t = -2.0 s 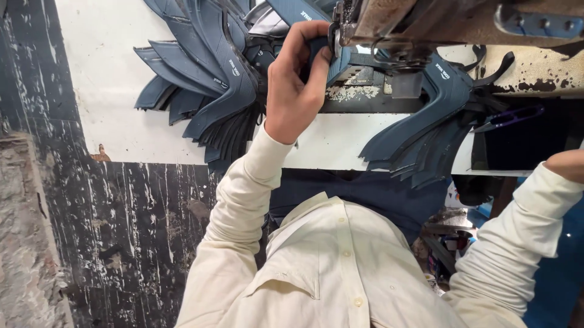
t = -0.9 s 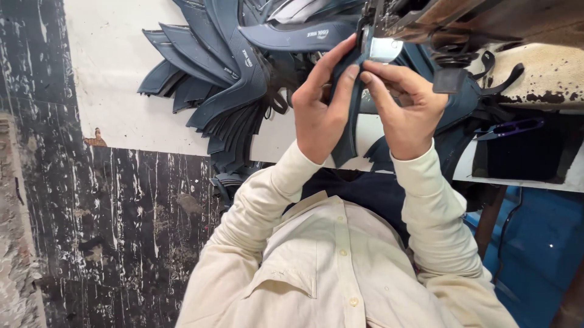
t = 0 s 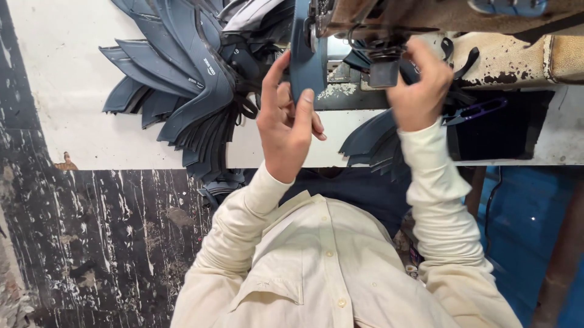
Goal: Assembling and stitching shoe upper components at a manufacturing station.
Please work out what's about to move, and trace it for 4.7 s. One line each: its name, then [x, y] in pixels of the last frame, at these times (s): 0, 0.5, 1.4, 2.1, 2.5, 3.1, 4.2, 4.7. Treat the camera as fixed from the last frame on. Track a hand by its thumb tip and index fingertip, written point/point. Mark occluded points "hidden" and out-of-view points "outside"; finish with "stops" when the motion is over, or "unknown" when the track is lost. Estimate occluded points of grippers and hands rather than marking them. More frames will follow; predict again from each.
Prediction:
blue-gray V-shaped sandal strap: [306, 44] [301, 31] [297, 34] hidden hidden hidden hidden hidden
blue-gray V-shaped sandal strap: [385, 125] [421, 84] [324, 126] [329, 120] [330, 122] [308, 87] [312, 39] [316, 54]
left hand: [308, 93]/[287, 51] [303, 53]/[291, 13] [308, 113]/[287, 71] [307, 83]/[294, 46] [324, 142]/[298, 97] [296, 82]/[289, 38] [306, 40]/[313, 14] [305, 53]/[309, 27]
right hand: [384, 58]/[396, 51] [414, 78]/[434, 50] [337, 117]/[350, 77] [328, 72]/[326, 57] [333, 71]/[330, 56] [327, 70]/[327, 58] unknown

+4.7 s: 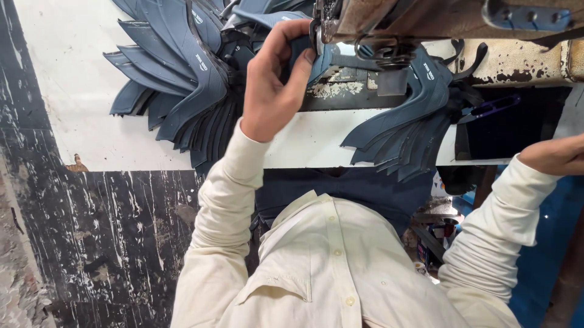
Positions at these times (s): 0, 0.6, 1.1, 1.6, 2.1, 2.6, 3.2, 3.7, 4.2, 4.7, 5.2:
blue-gray V-shaped sandal strap: [318, 53] [295, 46] [305, 59] [311, 66] [306, 53] [307, 35] [300, 43] hidden hidden hidden hidden
blue-gray V-shaped sandal strap: [432, 90] [432, 90] [432, 90] [432, 90] [432, 90] [426, 87] [327, 127] [327, 122] [313, 101] [315, 55] [321, 49]
left hand: [307, 53]/[309, 26] [315, 48]/[318, 33] [313, 68]/[305, 40] [317, 106]/[287, 60] [303, 81]/[285, 37] [306, 69]/[295, 32] [315, 109]/[300, 70] [313, 85]/[294, 44] [306, 100]/[294, 56] [310, 37]/[298, 2] [316, 45]/[320, 27]
right hand: outside/[577, 137] [528, 139]/[540, 120] [329, 75]/[330, 58] [330, 71]/[327, 58] [328, 73]/[327, 59] [414, 78]/[432, 61] [343, 91]/[346, 65] [332, 75]/[329, 62] [331, 75]/[330, 61] [334, 71]/[332, 60] [400, 67]/[401, 61]

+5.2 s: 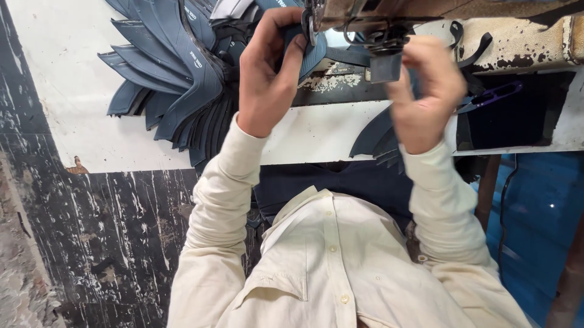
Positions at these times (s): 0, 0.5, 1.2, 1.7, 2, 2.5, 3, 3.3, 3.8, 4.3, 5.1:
blue-gray V-shaped sandal strap: hidden hidden hidden hidden hidden hidden hidden hidden [162, 138] [159, 126] [168, 119]
blue-gray V-shaped sandal strap: [306, 47] [286, 24] [282, 42] [288, 59] [290, 60] [296, 61] [300, 66] [268, 84] [264, 135] [279, 125] [282, 113]
left hand: [303, 42]/[306, 23] [294, 23]/[293, 10] [292, 50]/[301, 17] [305, 61]/[300, 39] [304, 67]/[291, 32] [301, 103]/[271, 55] [291, 31]/outside [279, 109]/[271, 82] [303, 170]/[298, 163] [251, 141]/[277, 139] [294, 152]/[297, 150]

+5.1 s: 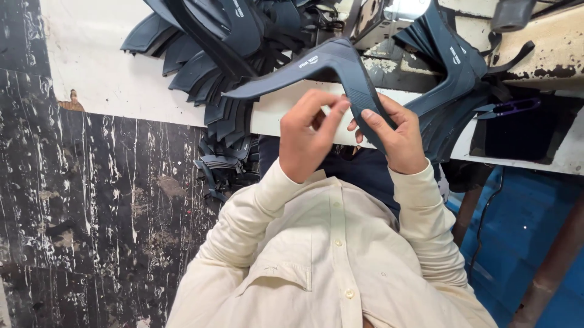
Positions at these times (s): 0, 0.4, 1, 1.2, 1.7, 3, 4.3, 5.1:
blue-gray V-shaped sandal strap: [205, 41] [214, 27] outside [202, 13] [194, 13] [223, 11] [213, 41] [219, 41]
blue-gray V-shaped sandal strap: [338, 56] [349, 41] [349, 28] [313, 53] [312, 64] [336, 75] [349, 97] [358, 87]
left hand: [343, 102]/[343, 103] [381, 110]/[383, 98] [326, 69]/[314, 100] [331, 86]/[337, 88] [322, 94]/[321, 81] [336, 106]/[342, 94] [348, 126]/[360, 119] [349, 102]/[364, 119]
right hand: [367, 111]/[356, 99] [374, 108]/[359, 100] [379, 95]/[359, 84] [353, 111]/[344, 105] [361, 113]/[342, 105] [389, 116]/[363, 114] [373, 109]/[363, 110] [366, 123]/[364, 118]

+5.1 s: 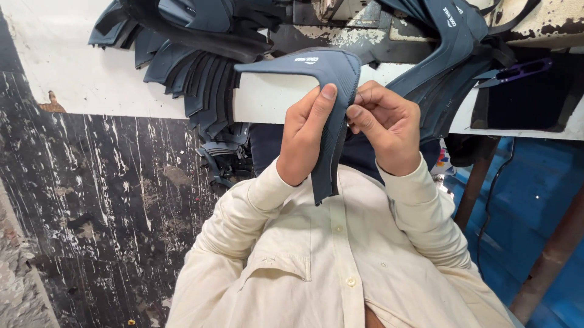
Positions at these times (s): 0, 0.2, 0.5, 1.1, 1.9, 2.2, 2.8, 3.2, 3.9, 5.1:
blue-gray V-shaped sandal strap: [178, 33] [186, 35] [191, 39] [181, 34] [174, 20] [175, 30] [176, 35] [162, 8] [177, 31] [254, 73]
blue-gray V-shaped sandal strap: [339, 71] [343, 66] [338, 58] [329, 54] [341, 68] [338, 61] [332, 115] [315, 74] [333, 77] [328, 110]
left hand: [328, 89]/[348, 106] [324, 82]/[352, 100] [327, 80]/[341, 106] [336, 81]/[337, 86] [350, 93]/[331, 111] [343, 86]/[334, 94] [320, 138]/[313, 143] [311, 105]/[310, 114] [321, 100]/[347, 113] [329, 95]/[352, 71]
right hand: [352, 110]/[349, 105] [349, 107]/[353, 100] [357, 114]/[368, 107] [352, 110]/[354, 103] [422, 75]/[430, 72] [373, 96]/[375, 69] [376, 131]/[364, 130] [366, 110]/[364, 88] [353, 103]/[347, 101] [345, 101]/[355, 87]

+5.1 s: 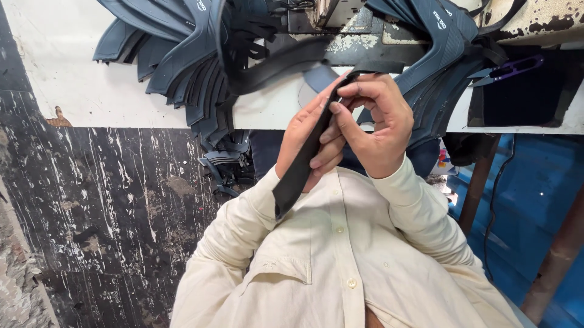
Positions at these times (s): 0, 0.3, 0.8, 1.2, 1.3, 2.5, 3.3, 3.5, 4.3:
blue-gray V-shaped sandal strap: [246, 80] [260, 80] [198, 38] outside outside hidden hidden hidden hidden
blue-gray V-shaped sandal strap: [321, 114] [319, 113] [286, 56] outside outside outside [317, 6] outside outside
left hand: [321, 99]/[343, 75] [317, 102]/[345, 85] [274, 70]/[257, 39] outside outside outside [350, 2]/outside [342, 4]/outside outside
right hand: [337, 104]/[346, 90] [333, 103]/[342, 86] [380, 53]/[389, 43] outside outside [374, 5]/outside outside [384, 7]/[373, 13] [409, 10]/[408, 3]

